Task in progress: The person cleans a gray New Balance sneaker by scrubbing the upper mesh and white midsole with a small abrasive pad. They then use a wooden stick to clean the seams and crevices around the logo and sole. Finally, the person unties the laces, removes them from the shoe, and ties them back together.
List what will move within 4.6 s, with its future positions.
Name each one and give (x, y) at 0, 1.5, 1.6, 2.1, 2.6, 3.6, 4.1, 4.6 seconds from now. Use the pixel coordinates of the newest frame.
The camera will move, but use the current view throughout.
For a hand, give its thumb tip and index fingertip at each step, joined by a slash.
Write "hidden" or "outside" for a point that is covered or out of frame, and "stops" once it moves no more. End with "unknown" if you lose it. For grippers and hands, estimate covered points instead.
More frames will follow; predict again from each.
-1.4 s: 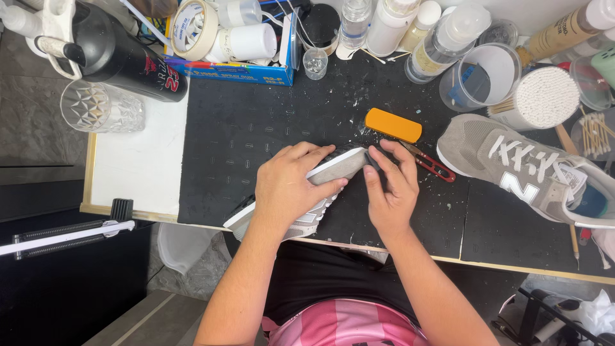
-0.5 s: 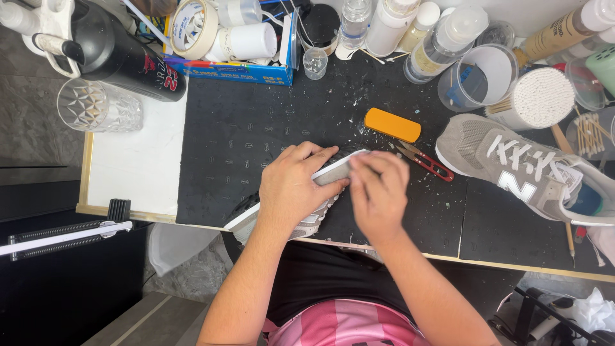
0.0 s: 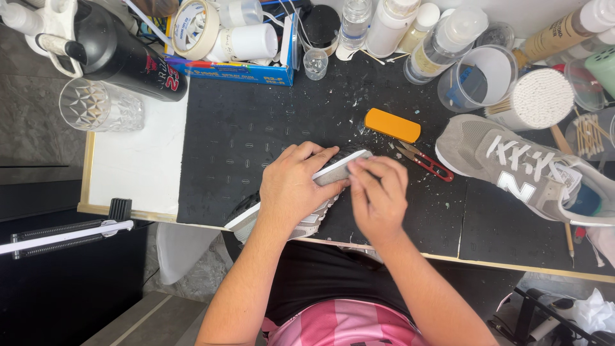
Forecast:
gray New Balance sneaker: (302, 197) (298, 195) (298, 194) (300, 194) (328, 205) (322, 203) stops
small dark gray abrasive pad: (354, 169) (380, 159) (376, 157) (365, 161) (360, 151) (362, 161) (353, 166) (348, 166)
left hand: (346, 184)/(337, 148) (346, 183)/(333, 147) (348, 181)/(334, 146) (350, 178)/(336, 145) (338, 152)/(332, 143) stops
right hand: (352, 174)/(351, 164) (389, 165)/(405, 146) (380, 161)/(381, 152) (358, 172)/(365, 171) (357, 165)/(360, 152) (355, 169)/(361, 155) (352, 168)/(358, 164) (350, 167)/(354, 161)

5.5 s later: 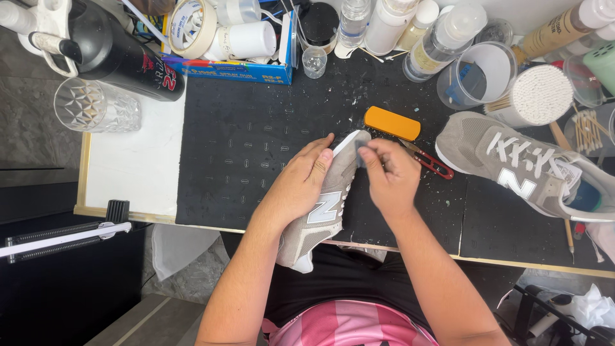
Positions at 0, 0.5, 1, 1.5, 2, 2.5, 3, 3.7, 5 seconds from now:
gray New Balance sneaker: (323, 200) (322, 200) (321, 198) (320, 199) (322, 199) (322, 200) (320, 201) (324, 197) (316, 187)
small dark gray abrasive pad: (362, 153) (347, 161) (330, 174) (347, 163) (355, 156) (330, 181) (398, 167) stops
left hand: (329, 149)/(331, 137) (322, 143)/(333, 138) (315, 139)/(330, 134) (315, 140)/(330, 135) (316, 141)/(331, 135) (313, 139)/(332, 136) (345, 176)/(352, 128) (376, 139)/(358, 129) (285, 206)/(273, 192)
right hand: (363, 147)/(364, 145) (350, 159)/(351, 153) (334, 178)/(335, 171) (353, 168)/(353, 159) (359, 157)/(361, 151) (344, 184)/(337, 178) (399, 171)/(406, 156) (399, 170)/(402, 158) (407, 175)/(403, 163)

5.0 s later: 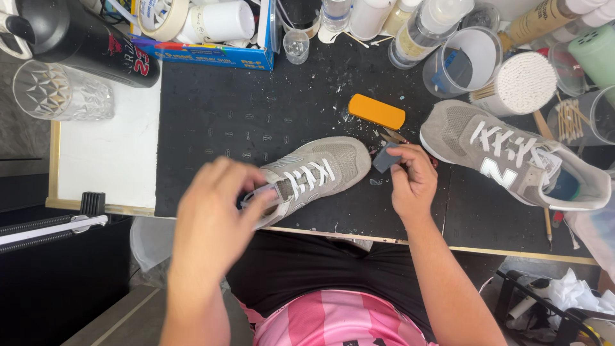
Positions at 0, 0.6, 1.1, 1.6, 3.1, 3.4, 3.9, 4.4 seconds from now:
gray New Balance sneaker: (300, 180) (301, 199) (307, 173) (309, 174) (302, 159) stops
small dark gray abrasive pad: (386, 159) (399, 160) (399, 159) (412, 152) (353, 149) (330, 160) (333, 157) (338, 152)
left hand: (267, 199)/(256, 185) (296, 171)/(282, 174) (298, 147)/(290, 143) (332, 208)/(333, 138) (335, 178)/(320, 124) stops
right hand: (395, 166)/(391, 154) (397, 164)/(403, 160) (398, 162)/(405, 158) (406, 165)/(412, 155) (354, 156)/(360, 148) (337, 165)/(339, 163) (337, 163)/(339, 158) (340, 159)/(342, 155)

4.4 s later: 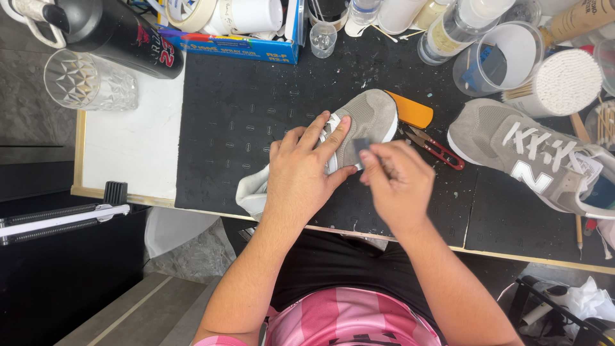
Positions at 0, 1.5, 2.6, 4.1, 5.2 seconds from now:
gray New Balance sneaker: (325, 154) (323, 154) (326, 155) (330, 169) (330, 171)
small dark gray abrasive pad: (361, 147) (365, 151) (362, 152) (395, 187) (402, 191)
left hand: (352, 174)/(348, 118) (352, 171)/(347, 122) (351, 175)/(350, 125) (354, 172)/(337, 135) (315, 144)/(320, 133)
right hand: (364, 155)/(366, 150) (364, 159)/(367, 155) (368, 159)/(373, 155) (395, 185)/(400, 183) (394, 190)/(401, 190)

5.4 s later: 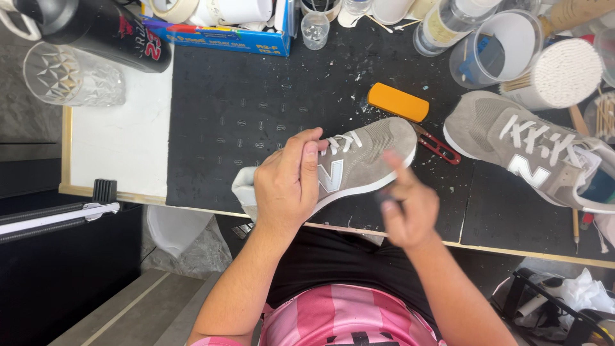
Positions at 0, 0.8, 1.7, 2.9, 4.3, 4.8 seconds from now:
gray New Balance sneaker: (327, 168) (333, 171) (349, 182) (352, 186) (324, 133) (325, 131)
small dark gray abrasive pad: (386, 197) hidden (410, 183) (419, 166) (428, 144) (427, 142)
left hand: (314, 141)/(318, 131) (324, 155)/(325, 142) (326, 231)/(310, 188) (361, 212)/(354, 151) (293, 167)/(212, 130) (224, 138)/(234, 121)
right hand: (386, 195)/(393, 194) (371, 214)/(379, 212) (412, 176)/(413, 176) (410, 165)/(422, 155) (399, 138)/(414, 138) (400, 136)/(413, 137)

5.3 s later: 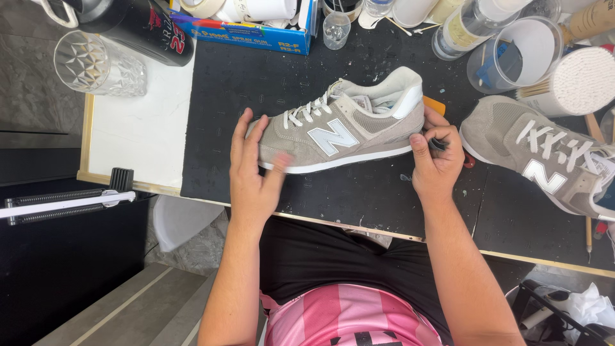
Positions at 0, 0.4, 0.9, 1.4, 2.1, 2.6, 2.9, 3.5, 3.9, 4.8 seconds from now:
gray New Balance sneaker: (336, 129) (339, 132) (335, 131) (336, 130) (324, 136) (326, 136) (327, 132) (331, 161) (337, 157) (333, 161)
small dark gray abrasive pad: (437, 145) (439, 145) (438, 146) (437, 145) (427, 153) (393, 186) (414, 159) (450, 185) (421, 156) (395, 157)
left hand: (284, 152)/(263, 119) (265, 138)/(259, 120) (322, 164)/(296, 119) (321, 156)/(302, 119) (359, 151)/(352, 98) (347, 130)/(349, 99) (343, 125)/(349, 96) (366, 167)/(354, 128) (400, 139)/(386, 130) (386, 146)/(381, 141)
right hand: (413, 137)/(423, 139) (415, 139)/(426, 142) (414, 139)/(424, 141) (413, 138)/(425, 141) (401, 143)/(415, 144) (372, 175)/(388, 178) (400, 166)/(404, 153) (447, 184)/(464, 170) (416, 166)/(435, 145) (392, 164)/(400, 143)

